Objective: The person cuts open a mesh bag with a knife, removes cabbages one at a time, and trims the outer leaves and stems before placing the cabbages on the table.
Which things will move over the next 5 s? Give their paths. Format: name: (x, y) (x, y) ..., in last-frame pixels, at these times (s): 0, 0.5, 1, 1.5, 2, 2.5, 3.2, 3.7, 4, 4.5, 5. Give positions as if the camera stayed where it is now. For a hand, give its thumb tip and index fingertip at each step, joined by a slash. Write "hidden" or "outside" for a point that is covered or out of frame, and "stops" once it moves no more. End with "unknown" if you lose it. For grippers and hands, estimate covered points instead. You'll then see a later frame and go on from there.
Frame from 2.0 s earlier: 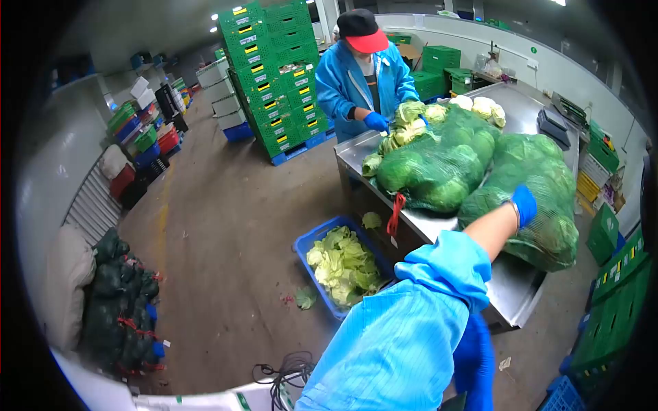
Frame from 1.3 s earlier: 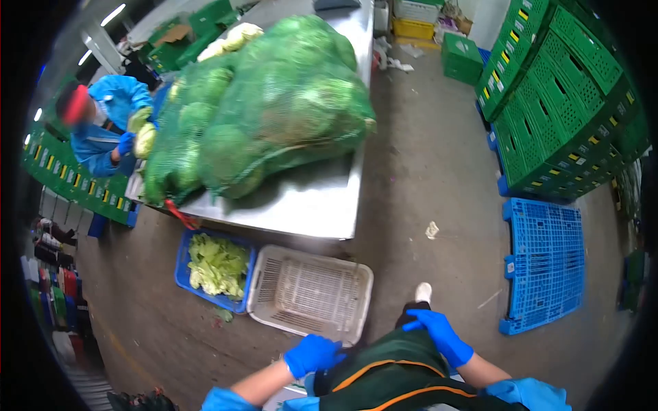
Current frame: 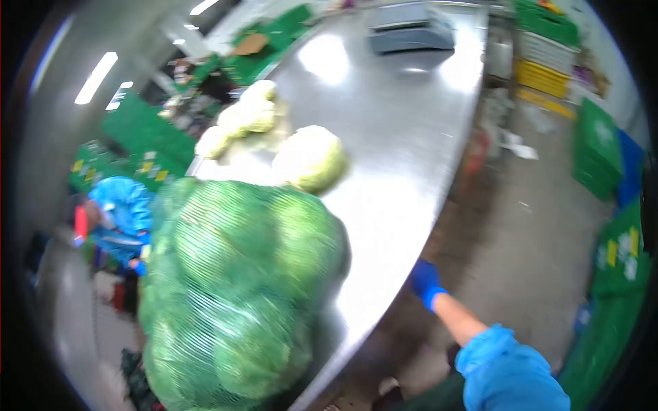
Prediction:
green mesh bag of cabbages: (242, 288) (242, 288) (242, 288) (242, 288) (250, 329) (218, 351) (194, 362) (136, 380) (164, 373) (181, 354) (188, 312)
curved knife with red handle: hidden hidden hidden (113, 267) (126, 392) (102, 373) (93, 361) (87, 333) outside (143, 376) (164, 231)

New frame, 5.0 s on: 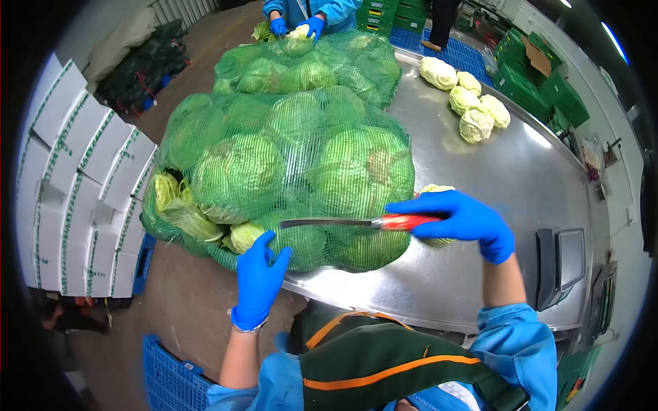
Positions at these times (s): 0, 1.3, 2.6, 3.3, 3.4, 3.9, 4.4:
green mesh bag of cabbages: (283, 180) (282, 165) (297, 175) (336, 169) stops
curved knife with red handle: (365, 222) (314, 209) (429, 128) (481, 198) (457, 190) (548, 223) (562, 229)
large trimmed pale cabbage: (437, 200) (437, 200) (437, 200) (442, 213) (438, 211) (538, 178) (538, 178)
trimmed pale cabbage: (476, 125) (476, 125) (476, 125) (476, 125) (476, 125) (476, 125) (501, 141)
left hand: (289, 254)/(274, 238) (276, 181)/(274, 176) (235, 43)/(229, 36) (432, 223)/(432, 226) (439, 215)/(437, 218) (496, 156)/(483, 138) (502, 136)/(495, 144)
right hand: (420, 233)/(395, 206) (353, 235)/(319, 212) (462, 146)/(459, 132) (473, 219)/(470, 203) (459, 224)/(461, 203) (535, 235)/(543, 227) (551, 238)/(556, 236)

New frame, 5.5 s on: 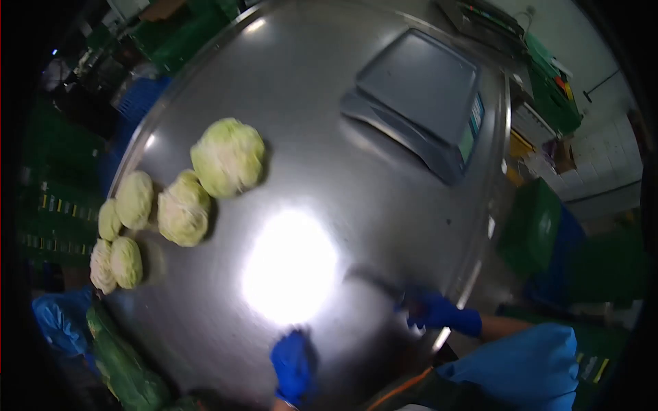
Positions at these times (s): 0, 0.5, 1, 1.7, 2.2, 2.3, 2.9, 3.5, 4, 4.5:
curved knife with red handle: (382, 288) (554, 272) (545, 283) (442, 271) outside outside outside outside outside outside
left hand: (305, 350)/(305, 333) (456, 327)/(470, 305) (388, 394)/(397, 383) (403, 366)/(402, 366) unknown
right hand: (408, 320)/(400, 302) (528, 292)/(529, 281) (519, 298)/(520, 286) (426, 305)/(421, 286) outside outside outside outside outside outside

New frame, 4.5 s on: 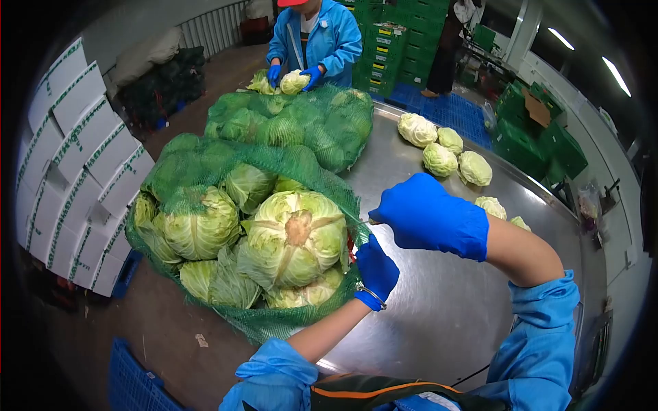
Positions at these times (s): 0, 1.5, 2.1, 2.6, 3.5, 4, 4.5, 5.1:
green mesh bag of cabbages: (245, 234) (242, 238) (221, 225) (239, 215) (222, 238) (213, 215) (220, 217) (230, 219)
curved knife with red handle: (370, 221) (396, 273) (268, 155) (261, 153) (419, 160) (142, 237) (145, 207) (131, 249)
left hand: (382, 258)/(370, 236) (264, 337)/(256, 322) (178, 274)/(181, 265) (170, 273)/(177, 261) (169, 305)/(164, 292) (150, 269)/(153, 266) (153, 269)/(161, 265) (147, 231)/(151, 227)
right hand: (404, 225)/(385, 223) (378, 303)/(380, 294) (273, 166)/(271, 156) (281, 181)/(285, 173) (400, 188)/(403, 175) (135, 243)/(142, 245) (146, 198)/(145, 201) (131, 243)/(139, 243)

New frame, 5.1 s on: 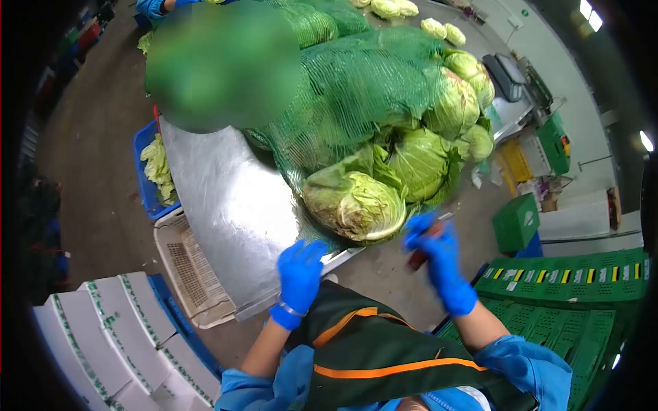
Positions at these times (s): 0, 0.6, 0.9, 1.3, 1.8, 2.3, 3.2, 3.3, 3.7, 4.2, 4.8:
curved knife with red handle: (430, 238) (358, 214) (202, 177) (282, 153) (275, 206) (272, 208) (258, 190) (258, 187) (215, 139) (271, 171) (222, 151)
leafy cabbage with brown stem end: (355, 203) (319, 233) (273, 251) (209, 240) (237, 200) (239, 191) (207, 186) (197, 195) (195, 207) (212, 204) (207, 207)
large green cabbage leaf: hidden hidden (177, 187) (204, 125) stops
pale cabbage leaf: hidden hidden hidden hidden hidden hidden hidden hidden (189, 256) (177, 236) (177, 236)
cabbage stem-end slice: hidden hidden hidden hidden hidden hidden hidden hidden (190, 205) (190, 205) (174, 188)
left hand: (317, 260)/(320, 246) (326, 280)/(314, 236) (289, 273)/(238, 240) (213, 271)/(172, 242) (251, 225)/(196, 191) (247, 214)/(197, 190) (192, 169)/(180, 161) (174, 196)/(172, 184) (177, 268)/(140, 254) (221, 223)/(162, 209) (192, 212)/(133, 216)
right hand: (412, 244)/(411, 227) (358, 241)/(365, 221) (203, 200)/(210, 177) (275, 183)/(284, 152) (301, 237)/(289, 203) (285, 224)/(289, 215) (273, 204)/(275, 200) (269, 197)/(270, 193) (237, 166)/(236, 151) (263, 191)/(262, 178) (223, 180)/(231, 154)

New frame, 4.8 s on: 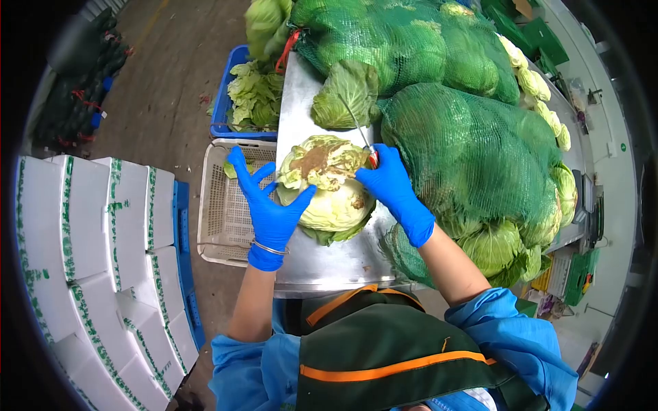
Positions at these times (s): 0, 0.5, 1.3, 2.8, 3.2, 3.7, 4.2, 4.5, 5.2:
curved knife with red handle: (365, 142) (340, 136) (373, 243) (360, 174) (343, 173) (356, 181) (391, 199) (377, 199) hidden
leafy cabbage with brown stem end: (329, 193) (320, 188) (335, 203) (322, 193) (309, 194) (313, 190) (311, 204) (310, 205) (311, 173)
cabbage stem-end slice: (323, 164) (278, 125) hidden hidden hidden hidden hidden hidden hidden
left hand: (313, 191)/(237, 153) (272, 147)/(223, 150) (322, 198)/(315, 162) (239, 176)/(238, 165) (265, 171)/(261, 170) (302, 171)/(290, 122) (308, 184)/(293, 150) (310, 184)/(314, 137) (293, 152)/(264, 124)
right hand: (352, 172)/(370, 150) (328, 167)/(350, 147) (383, 270)/(385, 246) (345, 211)/(369, 177) (330, 206)/(351, 172) (344, 202)/(355, 175) (383, 213)/(389, 189) (372, 211)/(380, 189) (335, 204)/(354, 180)

